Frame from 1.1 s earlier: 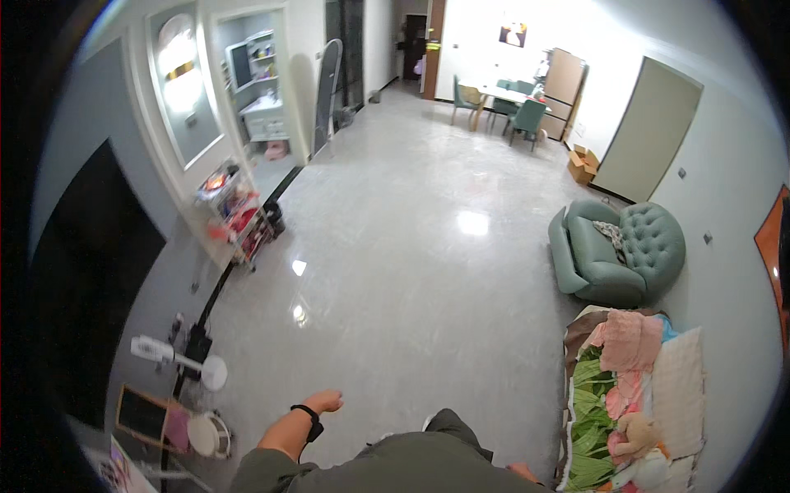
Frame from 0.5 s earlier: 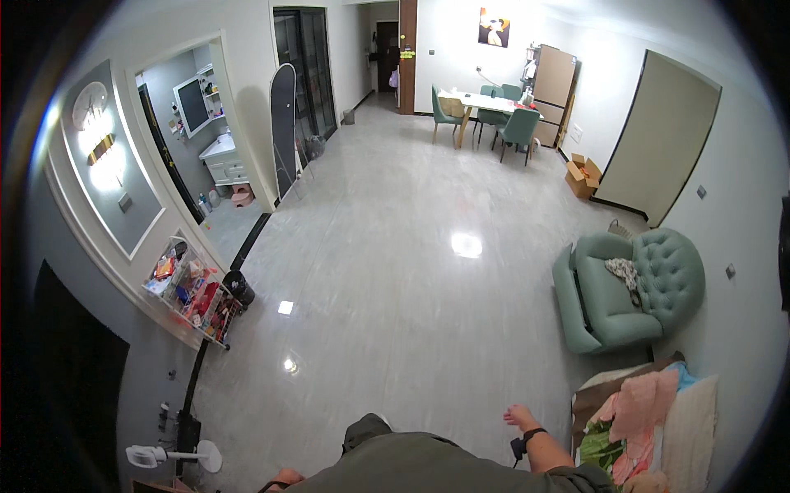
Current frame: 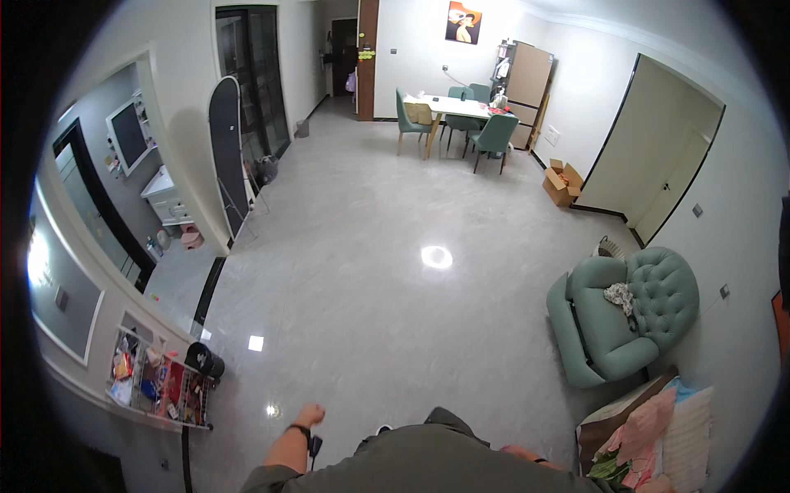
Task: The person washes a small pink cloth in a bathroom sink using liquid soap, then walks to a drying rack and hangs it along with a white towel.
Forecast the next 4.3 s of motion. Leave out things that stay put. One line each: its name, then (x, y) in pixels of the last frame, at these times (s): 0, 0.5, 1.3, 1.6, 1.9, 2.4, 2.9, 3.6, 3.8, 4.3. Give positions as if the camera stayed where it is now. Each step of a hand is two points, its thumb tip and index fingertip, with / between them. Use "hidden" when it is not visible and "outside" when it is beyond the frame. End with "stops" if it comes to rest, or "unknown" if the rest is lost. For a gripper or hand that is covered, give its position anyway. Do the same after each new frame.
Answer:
left hand: (323, 411)/(319, 417) (317, 409)/(314, 412) (355, 270)/(355, 271) (345, 284)/(343, 285) (313, 311)/(312, 315) (381, 188)/(379, 191) (432, 153)/(431, 153) (495, 140)/(496, 136) (495, 144)/(496, 139) (494, 147)/(496, 143)
right hand: (499, 457)/(497, 455) (488, 385)/(487, 388) (420, 264)/(422, 270) (460, 270)/(460, 275) (476, 247)/(477, 248) (486, 263)/(484, 266) (488, 239)/(486, 239) (465, 229)/(462, 231) (464, 218)/(460, 219) (497, 196)/(497, 200)

